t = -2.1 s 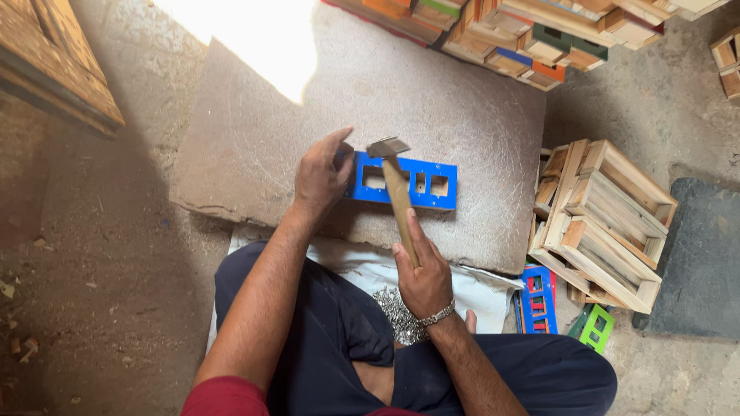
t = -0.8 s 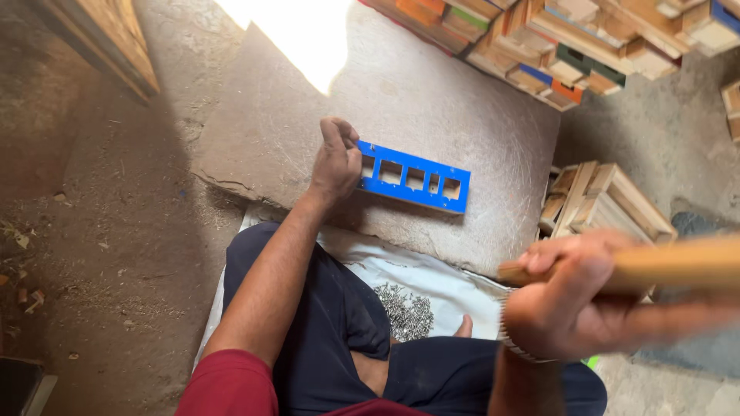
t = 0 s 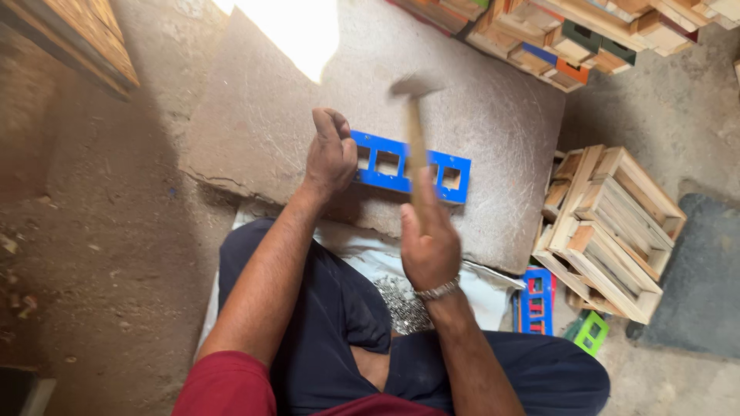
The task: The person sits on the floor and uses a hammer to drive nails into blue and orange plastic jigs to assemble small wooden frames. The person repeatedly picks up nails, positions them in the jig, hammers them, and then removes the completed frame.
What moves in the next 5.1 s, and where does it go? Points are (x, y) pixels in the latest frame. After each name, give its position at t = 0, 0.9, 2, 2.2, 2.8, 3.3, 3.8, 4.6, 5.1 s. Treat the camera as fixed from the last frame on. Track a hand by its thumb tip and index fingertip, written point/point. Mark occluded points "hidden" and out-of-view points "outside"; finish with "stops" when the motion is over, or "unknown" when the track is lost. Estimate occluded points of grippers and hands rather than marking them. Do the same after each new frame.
hammer with wooden handle: (417, 144) (486, 253) (471, 248) (468, 247) (455, 229) (474, 240) (475, 227) (488, 250) (491, 250)
wooden box with blue faceplate: (402, 166) (417, 171) (512, 189) (644, 170) outside hidden hidden hidden hidden
open wooden frame: (609, 272) (609, 272) (609, 272) (609, 272) (609, 272) (609, 272) (612, 273) (419, 193) (407, 169)
left hand: (345, 137)/(337, 116) (388, 177)/(394, 130) (473, 254)/(480, 233) (568, 235)/(579, 220) outside (682, 28)/outside (568, 266)/(584, 259) (397, 188)/(384, 170) (394, 170)/(399, 150)
right hand: (409, 212)/(428, 180) (465, 280)/(494, 252) (454, 265)/(470, 245) (451, 262)/(466, 241) (437, 250)/(449, 230) (461, 257)/(470, 237) (454, 257)/(464, 236) (475, 263)/(488, 243) (475, 264)/(489, 243)

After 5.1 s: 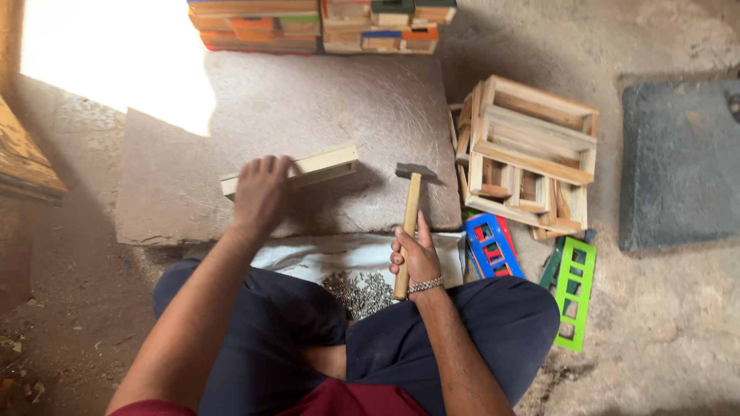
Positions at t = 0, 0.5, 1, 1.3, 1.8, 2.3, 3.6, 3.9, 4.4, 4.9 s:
hammer with wooden handle: (412, 214) (452, 123) (382, 211) (370, 249) (278, 188) (362, 205) (401, 214) stops
open wooden frame: (291, 172) (292, 173) (291, 173) (291, 174) (298, 174) (297, 165) (296, 172) (304, 176) (275, 178) (310, 181)
blue plastic faceplate: (494, 251) (494, 251) (494, 251) (494, 251) (494, 251) (494, 251) (488, 242) (530, 256) (344, 177) (307, 175)
left hand: (288, 178)/(286, 161) (286, 191)/(291, 147) (282, 191)/(288, 143) (254, 200)/(217, 162) (262, 197)/(249, 169) (260, 187)/(254, 178) (266, 197)/(271, 195) (272, 193)/(279, 190) (245, 181)/(245, 173) (251, 186)/(251, 177)
right hand: (398, 232)/(416, 210) (415, 215)/(450, 188) (374, 259)/(396, 221) (368, 296)/(383, 255) (292, 256)/(297, 219) (361, 253)/(380, 211) (492, 270)/(514, 231) (498, 267)/(516, 220) (343, 198)/(315, 152) (342, 206)/(372, 141)

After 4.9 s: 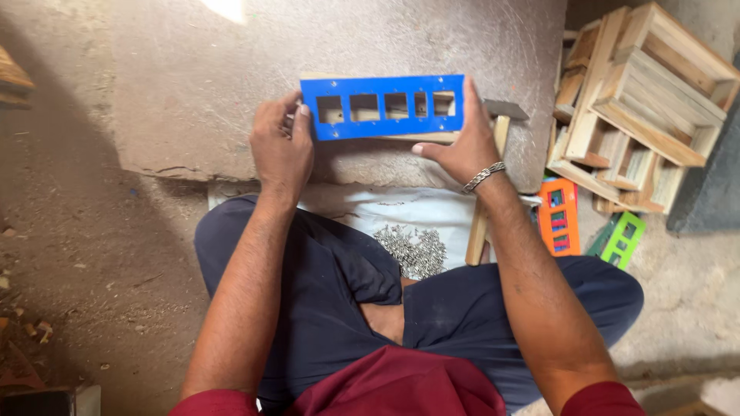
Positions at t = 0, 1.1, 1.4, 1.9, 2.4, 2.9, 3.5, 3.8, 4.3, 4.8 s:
hammer with wooden handle: (493, 164) (493, 164) (493, 164) (493, 164) (493, 164) (493, 164) (496, 175) (498, 174) (501, 177) (507, 175)
left hand: (303, 110)/(301, 96) (307, 145)/(308, 65) (305, 141)/(309, 70) (321, 139)/(285, 65) (330, 136)/(312, 119) (366, 215)/(360, 201) (394, 252)/(391, 246) (400, 257)/(394, 249) (410, 217)/(410, 213) (436, 85)/(438, 80)
right hand: (415, 152)/(475, 72) (434, 157)/(470, 71) (449, 149)/(444, 64) (434, 152)/(474, 58) (421, 150)/(483, 73) (457, 205)/(515, 162) (464, 211)/(481, 190) (463, 210)/(477, 190) (467, 209)/(474, 187) (475, 207)/(468, 191)

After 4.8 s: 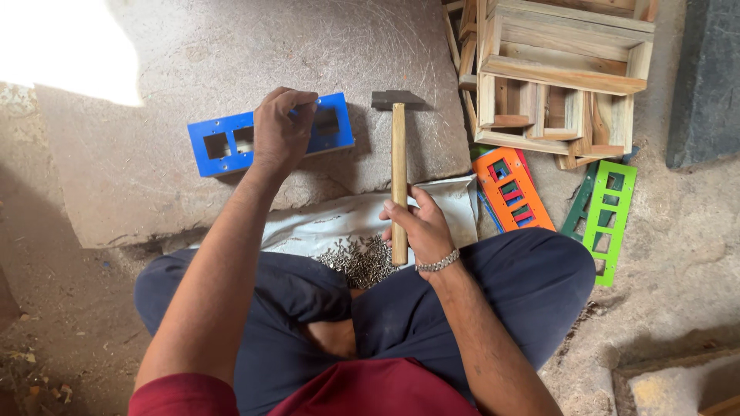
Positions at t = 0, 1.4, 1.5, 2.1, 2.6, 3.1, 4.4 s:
hammer with wooden handle: (399, 165) (354, 140) (350, 136) (350, 141) outside (374, 75) (407, 162)
left hand: (312, 102)/(314, 97) (319, 104)/(301, 71) (320, 104)/(296, 68) (319, 105)/(286, 68) (301, 106)/(279, 66) (302, 104)/(284, 73) (241, 174)/(229, 93)
right hand: (388, 204)/(391, 190) (381, 207)/(390, 158) (379, 205)/(386, 158) (381, 206)/(385, 159) (399, 147)/(426, 90) (394, 179)/(414, 141) (406, 190)/(408, 169)

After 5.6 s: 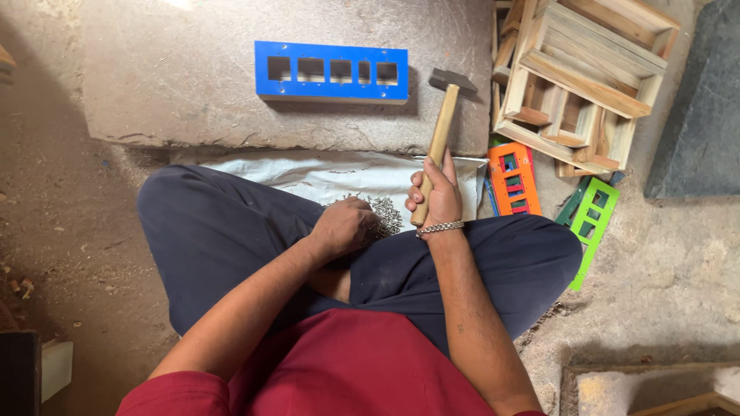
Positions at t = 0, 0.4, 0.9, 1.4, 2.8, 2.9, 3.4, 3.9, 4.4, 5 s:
hammer with wooden handle: (441, 135) (440, 136) (440, 134) (442, 134) (335, 86) (331, 78) (327, 60) (327, 80) (533, 9) outside
left hand: (365, 225)/(376, 221) (338, 142)/(338, 141) (281, 36)/(288, 35) (280, 38)/(286, 40) (293, 49)/(284, 27) (289, 49)/(270, 16) (287, 50)/(258, 11) (286, 50)/(259, 9) (272, 53)/(253, 14) (273, 46)/(257, 17)
right hand: (429, 161)/(435, 140) (428, 161)/(434, 140) (429, 162)/(437, 141) (430, 163)/(439, 142) (347, 152)/(360, 108) (344, 145)/(356, 99) (338, 134)/(347, 86) (344, 146)/(355, 100) (449, 72)/(515, 30) (359, 119)/(374, 89)

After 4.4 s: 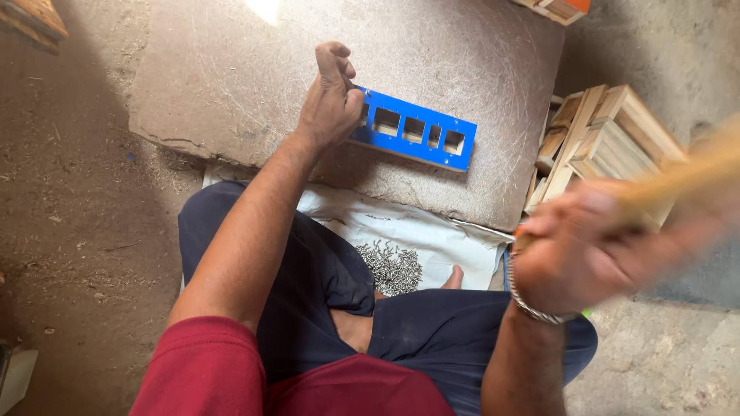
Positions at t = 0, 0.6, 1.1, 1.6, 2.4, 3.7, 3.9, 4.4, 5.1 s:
hammer with wooden handle: (676, 185) (558, 122) (417, 142) (499, 208) (490, 215) (577, 186) (542, 176) (511, 178) (510, 180)
open wooden frame: (401, 132) (401, 132) (401, 132) (400, 117) (386, 140) (463, 113) stops
blue plastic faceplate: (402, 126) (402, 126) (402, 126) (402, 110) (389, 133) (441, 126) (442, 125) stops
left hand: (346, 90)/(343, 52) (350, 85)/(345, 55) (349, 92)/(346, 57) (372, 137)/(376, 86) (390, 177)/(405, 119) (454, 161)/(437, 89) stops
right hand: (572, 204)/(644, 188) (440, 195)/(476, 182) (404, 216)/(435, 182) (464, 249)/(500, 227) (461, 242)/(490, 221) (517, 276)/(572, 252) (510, 272)/(560, 243) (498, 274)/(541, 236) (499, 272)/(535, 235)

